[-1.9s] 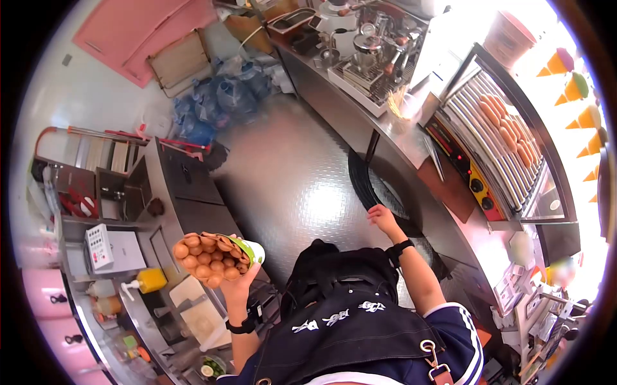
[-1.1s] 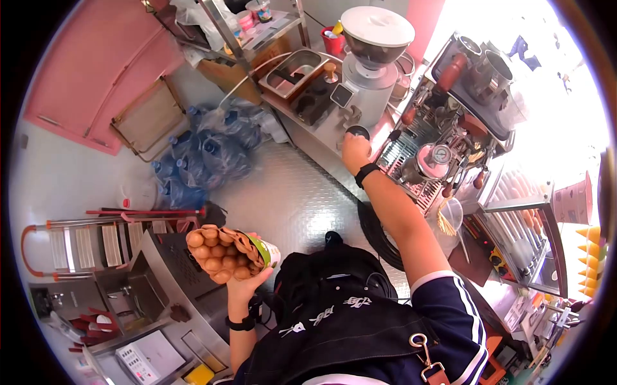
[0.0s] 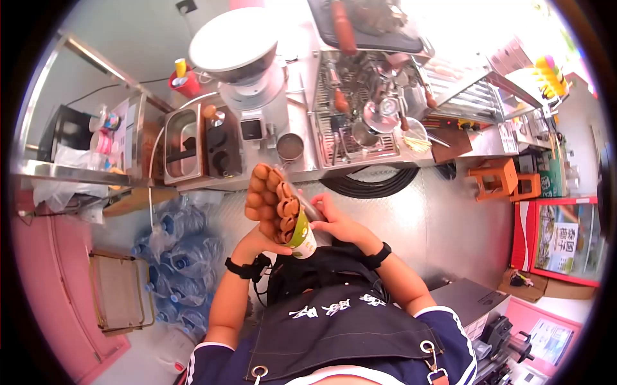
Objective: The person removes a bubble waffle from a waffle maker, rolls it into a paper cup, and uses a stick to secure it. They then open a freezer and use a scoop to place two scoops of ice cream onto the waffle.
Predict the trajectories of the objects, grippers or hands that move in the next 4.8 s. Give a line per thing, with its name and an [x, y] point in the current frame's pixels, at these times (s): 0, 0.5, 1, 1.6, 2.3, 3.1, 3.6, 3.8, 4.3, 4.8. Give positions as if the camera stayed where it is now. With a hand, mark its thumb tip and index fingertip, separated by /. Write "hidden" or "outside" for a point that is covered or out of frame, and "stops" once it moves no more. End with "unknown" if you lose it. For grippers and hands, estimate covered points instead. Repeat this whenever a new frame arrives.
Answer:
bubble waffle in green paper cup: [281, 212] [326, 254] [362, 286] [448, 234] [422, 190] [403, 193] [401, 194] [401, 194] [398, 196] [393, 201]
metal ice cream scoop: [301, 198] [344, 238] [370, 265] [447, 219] [449, 200] [404, 187] [401, 187] [402, 187] [398, 189] [393, 192]
steel freezer door: [386, 169] [405, 167] [420, 184] [458, 200] stops
left hand: [293, 253]/[301, 203] [359, 273]/[329, 232] [390, 299]/[364, 263] [453, 256]/[454, 238] [423, 204]/[426, 195] [411, 204]/[403, 186] [409, 206]/[400, 186] [409, 205]/[400, 186] [406, 206]/[395, 188] [402, 208]/[391, 192]
right hand: [310, 222]/[312, 202] [381, 170]/[380, 163] [398, 225]/[397, 220] [446, 234]/[440, 224] [443, 209]/[445, 203] [444, 145]/[442, 146] [445, 145]/[444, 146] [434, 152]/[432, 151] [398, 156]/[397, 152] [394, 153]/[393, 150]

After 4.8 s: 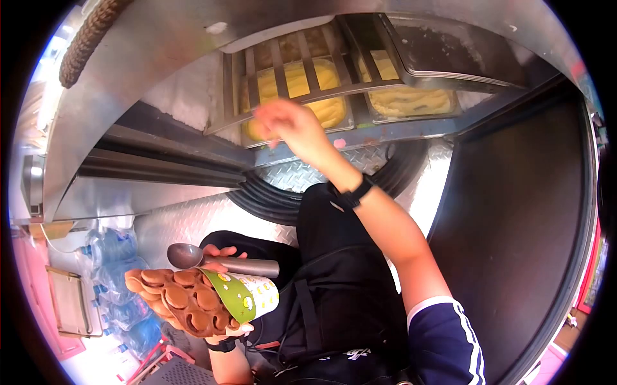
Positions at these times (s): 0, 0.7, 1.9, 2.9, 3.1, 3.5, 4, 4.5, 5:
bubble waffle in green paper cup: [202, 299] [202, 294] [206, 290] [200, 302] [203, 305] [199, 320] [205, 320] [203, 329] [191, 352]
metal ice cream scoop: [224, 263] [221, 261] [223, 261] [214, 269] [215, 271] [206, 286] [206, 288] [202, 294] [188, 323]
tub of pale yellow ice cream: [410, 99] [407, 100] [379, 212] [304, 94] stops
tub of bright yellow ice cream: [313, 101] [313, 101] [313, 101] [313, 101] [310, 125] [355, 117] [373, 117] [395, 113] [391, 109]
left hand: [250, 323]/[216, 260] [252, 321]/[214, 260] [248, 312]/[219, 262] [213, 278]/[212, 279] [215, 278]/[216, 281] [219, 300]/[203, 295] [246, 322]/[192, 292] [247, 328]/[191, 301] [220, 349]/[203, 337]
right hand: [270, 121]/[263, 111] [406, 108]/[407, 110] [412, 259]/[411, 239] [340, 127]/[344, 128] [349, 121]/[349, 122] [404, 111]/[400, 114] [391, 122]/[385, 121] [426, 117]/[422, 116] [307, 92]/[300, 92]

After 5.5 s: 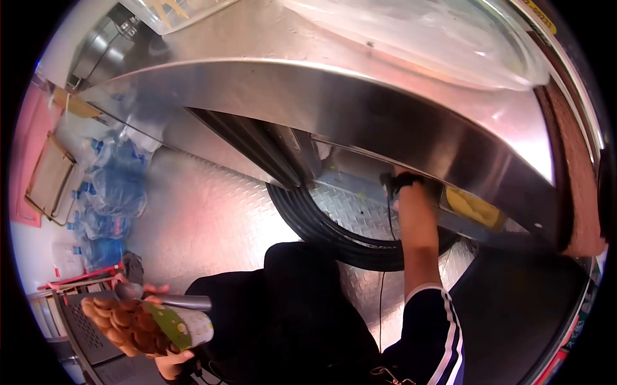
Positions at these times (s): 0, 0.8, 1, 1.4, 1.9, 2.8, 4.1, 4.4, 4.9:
bubble waffle in green paper cup: [147, 327] [347, 232] [334, 232] [299, 202] [314, 209] [310, 209] [331, 199] [326, 200] [319, 200]
metal ice cream scoop: [164, 298] [348, 230] [381, 213] [421, 186] [411, 186] [408, 187] [398, 182] [367, 164] [372, 154]
left hand: [189, 342]/[151, 291] [355, 281]/[365, 242] [339, 277]/[348, 243] [296, 242]/[308, 215] [305, 240]/[318, 211] [300, 238]/[313, 212] [329, 225]/[336, 199] [325, 228]/[331, 200] [320, 228]/[325, 202]
right hand: [400, 135]/[397, 133] [360, 243]/[345, 216] [373, 220]/[374, 213] [425, 197]/[429, 187] [420, 200]/[420, 202] [414, 203]/[414, 205] [401, 197]/[400, 191] [377, 179]/[379, 179] [384, 170]/[375, 147]

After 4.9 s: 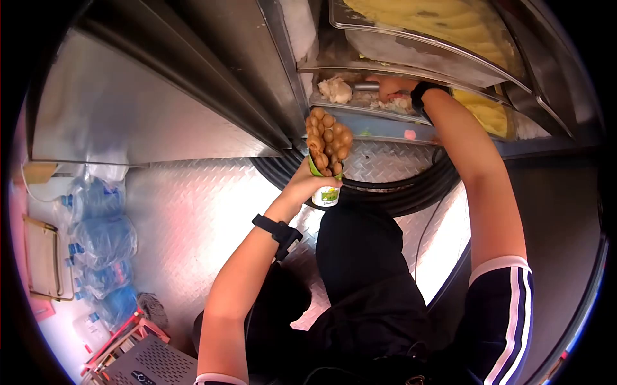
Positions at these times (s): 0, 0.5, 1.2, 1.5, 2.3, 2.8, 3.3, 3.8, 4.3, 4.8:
metal ice cream scoop: [364, 87] [362, 87] [358, 87] [347, 97] [366, 94] [371, 91] [346, 95] [361, 83] [352, 107] [376, 99]
left hand: [342, 183]/[334, 152] [344, 169]/[334, 141] [348, 182]/[340, 148] [347, 180]/[339, 147] [347, 178]/[337, 145] stops
right hand: [385, 99]/[364, 79] [372, 76]/[366, 64] [373, 100]/[359, 86] [355, 105]/[355, 91] [373, 100]/[375, 88] [376, 99]/[378, 89] [353, 97]/[355, 88] [365, 89]/[366, 81] [356, 99]/[366, 102] [375, 92]/[380, 100]

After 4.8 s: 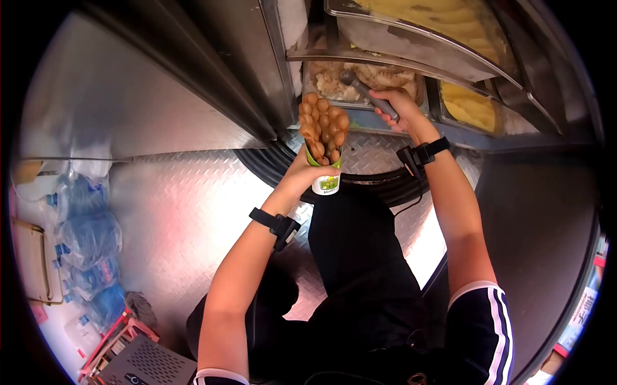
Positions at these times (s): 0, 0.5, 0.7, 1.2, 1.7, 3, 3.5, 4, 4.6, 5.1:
metal ice cream scoop: [369, 94] [404, 85] [397, 80] [382, 70] [375, 70] [388, 71] [398, 74] [414, 73] [383, 75] [383, 79]
right hand: [370, 87]/[373, 95] [395, 78]/[399, 79] [395, 79]/[400, 69] [387, 71]/[389, 67] [384, 74]/[383, 67] [385, 82]/[387, 77] [402, 82]/[400, 67] [419, 79]/[410, 63] [383, 75]/[387, 78] [382, 71]/[382, 70]

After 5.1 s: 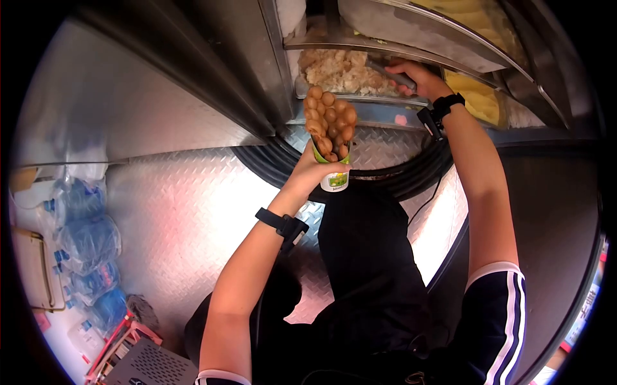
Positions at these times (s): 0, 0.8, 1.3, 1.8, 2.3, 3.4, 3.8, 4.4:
bubble waffle in green paper cup: [331, 134] [339, 135] [339, 138] [342, 137] [346, 139] [328, 135] [329, 131] [335, 132]
metal ice cream scoop: [388, 73] [373, 120] [386, 125] [371, 147] [377, 152] [429, 71] [413, 74] [417, 91]
left hand: [349, 164]/[336, 129] [354, 171]/[344, 134] [353, 177]/[351, 140] [357, 174]/[351, 141] [363, 178]/[359, 145] [350, 169]/[336, 132] [348, 168]/[336, 131] [352, 170]/[342, 132]
right hand: [387, 65]/[386, 64] [404, 137]/[396, 115] [408, 144]/[403, 120] [390, 159]/[386, 152] [394, 166]/[391, 152] [426, 83]/[430, 72] [417, 78]/[414, 63] [414, 86]/[414, 83]

